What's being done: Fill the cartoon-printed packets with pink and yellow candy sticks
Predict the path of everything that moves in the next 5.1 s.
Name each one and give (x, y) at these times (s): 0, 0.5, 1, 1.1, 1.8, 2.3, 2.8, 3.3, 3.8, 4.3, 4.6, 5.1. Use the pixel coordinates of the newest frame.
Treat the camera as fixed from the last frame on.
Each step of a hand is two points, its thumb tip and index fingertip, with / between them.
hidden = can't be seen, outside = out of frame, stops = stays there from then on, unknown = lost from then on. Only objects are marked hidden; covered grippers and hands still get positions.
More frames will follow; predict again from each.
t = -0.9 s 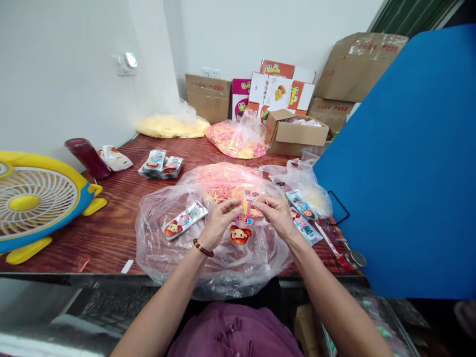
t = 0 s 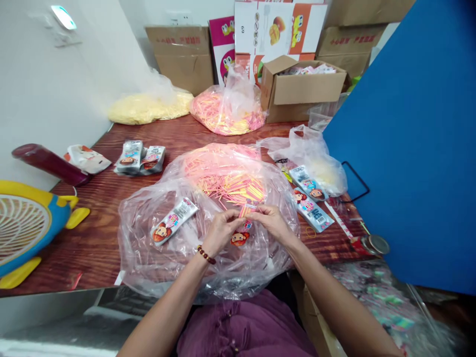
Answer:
cartoon-printed packet: (242, 227) (246, 223) (268, 213) (271, 222) (257, 228) stops
cartoon-printed packet: (174, 221) (174, 221) (174, 221) (174, 221) (174, 221) (182, 209) (183, 213) (181, 213) (177, 215) (190, 223) (180, 222) (210, 229)
bunch of pink and yellow candy sticks: (245, 213) (246, 214) (271, 206) (274, 216) hidden hidden hidden hidden hidden hidden hidden hidden
left hand: (247, 219)/(243, 225) (248, 221)/(248, 220) (255, 219)/(257, 212) (252, 223)/(256, 218) (192, 212)/(190, 208) (183, 211)/(173, 207) (176, 208)/(174, 207) (171, 207)/(173, 205) (161, 205)/(165, 202) (189, 206)/(189, 201) (178, 201)/(180, 202) (221, 210)/(214, 218)
right hand: (247, 215)/(249, 219) (250, 213)/(257, 221) (272, 203)/(281, 213) (275, 211)/(283, 221) (256, 196)/(256, 194) (256, 193)/(254, 193) (249, 189)/(249, 192) (233, 199)/(235, 202) (229, 211)/(229, 213) (232, 205)/(233, 207) (228, 211)/(228, 212) (228, 200)/(232, 204)

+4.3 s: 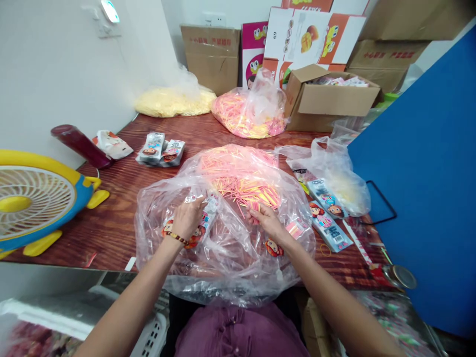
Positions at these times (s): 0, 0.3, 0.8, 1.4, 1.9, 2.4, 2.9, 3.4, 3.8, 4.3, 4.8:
cartoon-printed packet: (202, 220) (194, 217) (226, 229) (232, 230) (231, 233) (231, 230) (236, 234) (236, 229) (236, 219) (246, 216) (271, 231)
bunch of pink and yellow candy sticks: hidden hidden hidden (260, 196) (267, 194) (276, 193) (271, 191) (258, 202) (246, 208) (252, 205) (276, 222)
left hand: (203, 202)/(204, 198) (195, 197)/(196, 198) (238, 212)/(230, 219) (239, 216)/(237, 225) (242, 219)/(239, 230) (242, 218)/(242, 226) (246, 216)/(247, 226) (249, 210)/(250, 214) (242, 204)/(247, 207) (248, 200)/(252, 197) (268, 231)/(268, 229)
right hand: (248, 209)/(248, 210) (243, 214)/(242, 215) (246, 203)/(250, 208) (256, 196)/(256, 202) (251, 209)/(254, 216) (272, 189)/(267, 188) (270, 184)/(265, 184) (254, 198)/(246, 194) (259, 205)/(250, 191) (267, 198)/(265, 202) (286, 217)/(288, 219)

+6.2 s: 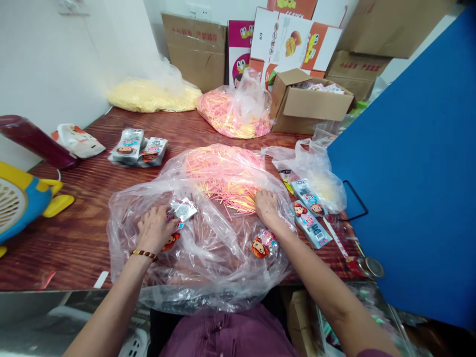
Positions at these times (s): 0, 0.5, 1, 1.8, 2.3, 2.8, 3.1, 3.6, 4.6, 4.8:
cartoon-printed packet: (177, 223) (175, 226) (177, 231) (198, 244) (200, 248) (215, 253) (214, 254) (222, 250) (230, 230) (235, 228)
bunch of pink and yellow candy sticks: hidden hidden hidden hidden hidden (247, 209) (250, 206) (257, 198) (236, 218) (240, 216)
left hand: (176, 217)/(170, 210) (172, 210)/(174, 211) (187, 213)/(187, 214) (210, 217)/(209, 219) (210, 219)/(208, 222) (230, 224)/(221, 234) (231, 224)/(224, 236) (234, 220)/(231, 231) (232, 210)/(240, 208) (237, 209)/(243, 206)
right hand: (259, 199)/(257, 198) (253, 195)/(251, 198) (239, 221)/(238, 224) (256, 199)/(254, 201) (237, 222)/(234, 220) (241, 214)/(240, 219) (238, 214)/(239, 218) (255, 193)/(252, 192) (250, 212)/(249, 217) (255, 210)/(254, 215)

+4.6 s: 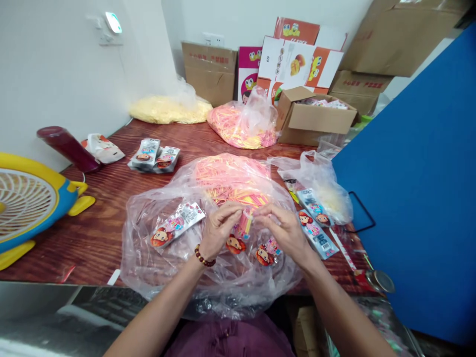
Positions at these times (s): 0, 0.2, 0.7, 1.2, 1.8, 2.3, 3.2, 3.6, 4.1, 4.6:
cartoon-printed packet: (240, 231) (245, 230) (272, 247) (268, 252) stops
cartoon-printed packet: (177, 225) (177, 225) (177, 225) (177, 225) (190, 216) (187, 219) (208, 248) (225, 256) (225, 253) (229, 253)
bunch of pink and yellow candy sticks: (245, 222) (248, 221) (278, 242) hidden hidden hidden hidden hidden hidden hidden
bunch of pink and yellow candy sticks: hidden hidden hidden hidden hidden hidden hidden hidden (254, 210) (264, 210)
left hand: (241, 215)/(248, 213) (245, 214)/(251, 212) (212, 219)/(215, 216) (182, 221)/(179, 214) (184, 215)/(180, 210) (177, 210)/(181, 210) (217, 221)/(214, 228) (239, 230)/(233, 238) (240, 229)/(233, 240) (242, 225)/(241, 237)
right hand: (258, 217)/(256, 222) (262, 215)/(261, 221) (293, 238)/(295, 241) (258, 213)/(259, 210) (260, 210)/(256, 211) (260, 204)/(259, 208) (249, 219)/(246, 220) (246, 222)/(249, 228) (250, 214)/(252, 218) (262, 204)/(258, 203)

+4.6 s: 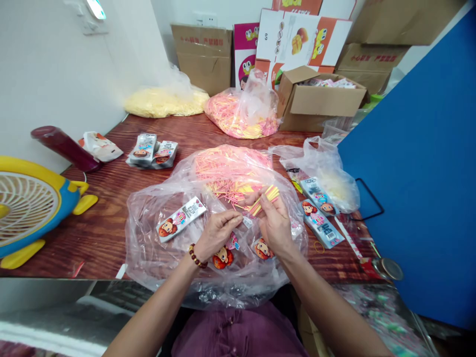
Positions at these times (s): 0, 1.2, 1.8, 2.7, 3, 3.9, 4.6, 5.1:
cartoon-printed packet: (229, 247) (230, 242) (235, 225) (250, 234) (254, 238) (273, 244) stops
cartoon-printed packet: (181, 219) (181, 219) (181, 219) (181, 219) (181, 219) (181, 219) (181, 219) (185, 211)
bunch of pink and yellow candy sticks: (264, 201) (255, 208) (247, 213) (256, 220) (261, 225) hidden hidden hidden
left hand: (242, 218)/(242, 229) (245, 215)/(247, 219) (242, 207)/(247, 209) (258, 229)/(253, 230) (261, 232)/(259, 233) (198, 216)/(198, 212) (191, 212)/(185, 205) (187, 208)/(186, 207)
right hand: (261, 196)/(257, 194) (253, 204)/(247, 204) (259, 213)/(254, 210) (266, 216)/(265, 212) (270, 218)/(269, 220) (269, 196)/(267, 196) (268, 196)/(267, 195) (265, 197)/(262, 198)

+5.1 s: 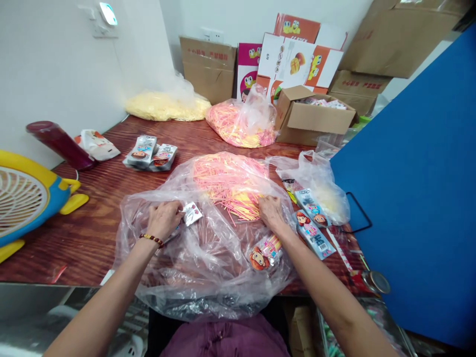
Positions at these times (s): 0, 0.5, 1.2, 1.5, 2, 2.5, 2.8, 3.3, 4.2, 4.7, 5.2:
cartoon-printed packet: (186, 215) (178, 223) (197, 256) (210, 258) (228, 256) (238, 251) (235, 251) (230, 245) (225, 235) (236, 241) (263, 245)
bunch of pink and yellow candy sticks: hidden hidden hidden (252, 216) (257, 212) (264, 207) (262, 207) (246, 216) (234, 217) (241, 222) (267, 234)
left hand: (183, 213)/(182, 212) (180, 212)/(183, 212) (212, 224)/(209, 225) (223, 225)/(217, 229) (235, 228)/(227, 239) (238, 227)/(234, 238) (238, 226)/(236, 235) (237, 219)/(238, 226) (234, 211)/(237, 210) (247, 231)/(241, 234) (254, 239)/(254, 235)
right hand: (261, 205)/(259, 206) (257, 202)/(257, 206) (240, 226)/(239, 228) (247, 215)/(244, 216) (240, 219)/(241, 224) (265, 198)/(263, 198) (263, 198)/(257, 198) (243, 212)/(236, 204) (250, 210)/(248, 216) (250, 216)/(251, 215) (272, 228)/(272, 229)

